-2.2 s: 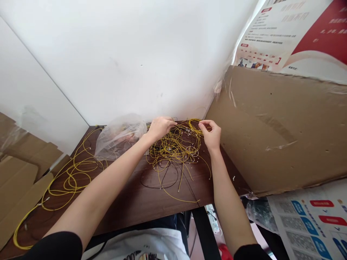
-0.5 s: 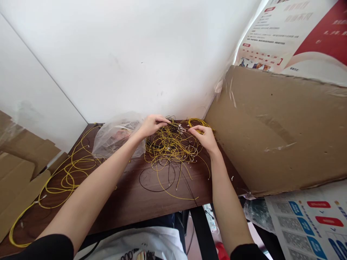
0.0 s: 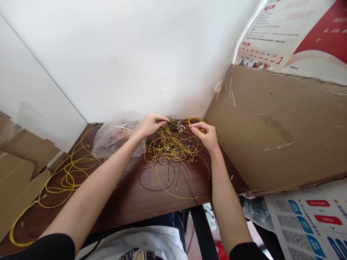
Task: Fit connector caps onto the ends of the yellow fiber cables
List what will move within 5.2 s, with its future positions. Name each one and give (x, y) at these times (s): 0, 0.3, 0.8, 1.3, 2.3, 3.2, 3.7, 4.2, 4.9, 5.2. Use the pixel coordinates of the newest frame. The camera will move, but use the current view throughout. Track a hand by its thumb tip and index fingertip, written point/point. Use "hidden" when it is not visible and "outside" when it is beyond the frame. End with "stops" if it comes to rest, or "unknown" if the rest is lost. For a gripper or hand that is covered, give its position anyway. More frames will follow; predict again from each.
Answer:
left hand: (167, 123)/(171, 122) (167, 124)/(170, 123) (170, 124)/(173, 124) (172, 123)/(174, 125) (176, 128)/(182, 129) (181, 125)/(183, 122) (182, 129)/(184, 128) (185, 130)/(185, 130) stops

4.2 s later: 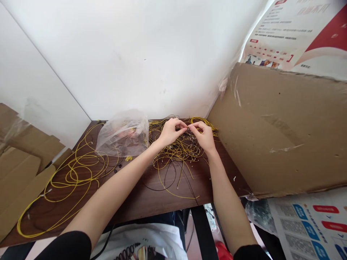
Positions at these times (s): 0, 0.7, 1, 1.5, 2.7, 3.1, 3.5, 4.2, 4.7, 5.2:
bundle of yellow and black cables: (178, 146) (178, 146) (178, 146) (178, 146) (170, 131) (169, 139) stops
left hand: (187, 129)/(187, 129) (184, 129)/(186, 131) (186, 130)/(187, 132) (186, 129)/(187, 129) (182, 137)/(180, 137) (167, 156)/(166, 166) (171, 159)/(171, 165) (172, 159)/(170, 172) (171, 162)/(169, 170) (170, 168)/(172, 176)
right hand: (189, 126)/(188, 128) (190, 126)/(188, 127) (190, 127)/(187, 128) (191, 127)/(188, 127) (175, 134)/(170, 135) (178, 132)/(175, 133) (176, 133)/(174, 134) stops

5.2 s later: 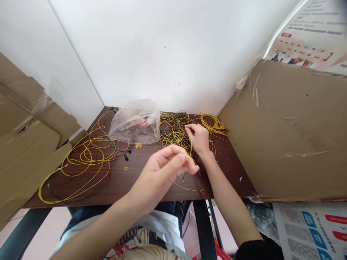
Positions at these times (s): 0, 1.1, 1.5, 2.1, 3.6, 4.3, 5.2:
bundle of yellow and black cables: (178, 132) (183, 136) (185, 134) (183, 132) (194, 131) (192, 122) (185, 103)
left hand: (187, 154)/(189, 162) (171, 136)/(172, 132) (177, 163)/(178, 148) (164, 144)/(177, 143) unknown
right hand: (186, 128)/(183, 128) (198, 126)/(195, 125) (209, 122)/(206, 121) (174, 146)/(181, 131) (223, 124)/(224, 122) (223, 122)/(225, 120) (240, 94)/(235, 86)

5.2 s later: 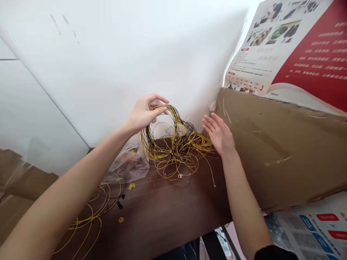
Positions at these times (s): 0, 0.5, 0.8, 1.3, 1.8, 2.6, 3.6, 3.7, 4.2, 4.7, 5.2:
bundle of yellow and black cables: (172, 139) (174, 109) (180, 84) (197, 100) (198, 119) (194, 109) (179, 137) (179, 136) (175, 133) (182, 140) (177, 153)
left hand: (168, 110)/(170, 104) (166, 122)/(165, 103) (156, 86)/(160, 93) (157, 104)/(155, 108) (155, 113)/(148, 117) (159, 69)/(166, 76) (185, 99)/(183, 112) (182, 93)/(181, 108) (149, 90)/(150, 104) (154, 119)/(155, 125) (176, 140)/(180, 113)
right hand: (215, 122)/(209, 115) (178, 70)/(179, 82) (209, 8)/(206, 16) (225, 64)/(230, 66) (220, 97)/(227, 105) (212, 110)/(213, 121) (191, 142)/(192, 140) (194, 137)/(194, 134) (216, 128)/(219, 130) (232, 94)/(225, 104) (179, 123)/(183, 128)

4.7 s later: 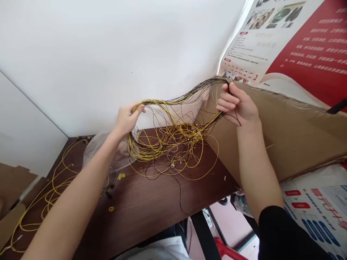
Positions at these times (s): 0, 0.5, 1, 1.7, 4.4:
bundle of yellow and black cables: (173, 130) (168, 143) (166, 149) (173, 134) (174, 137)
left hand: (144, 107)/(145, 113) (167, 129)/(172, 101) (142, 134)/(147, 125) (168, 96)/(170, 97) (164, 71)/(157, 77)
right hand: (227, 81)/(219, 93) (171, 111)/(175, 117) (170, 127)/(177, 131) (169, 107)/(172, 111) (193, 106)/(158, 126)

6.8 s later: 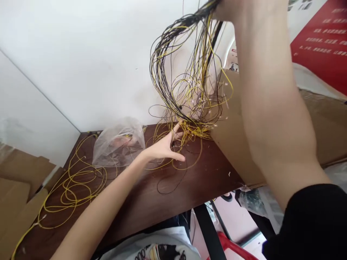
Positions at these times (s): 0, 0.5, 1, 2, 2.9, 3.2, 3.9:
bundle of yellow and black cables: hidden (207, 76) (206, 92) (176, 140) stops
left hand: (183, 160)/(181, 121) (172, 145)/(173, 150) (178, 153)/(179, 159) (158, 158)/(160, 146) (160, 160)/(165, 160) (160, 161)/(163, 162) (166, 162)/(171, 154)

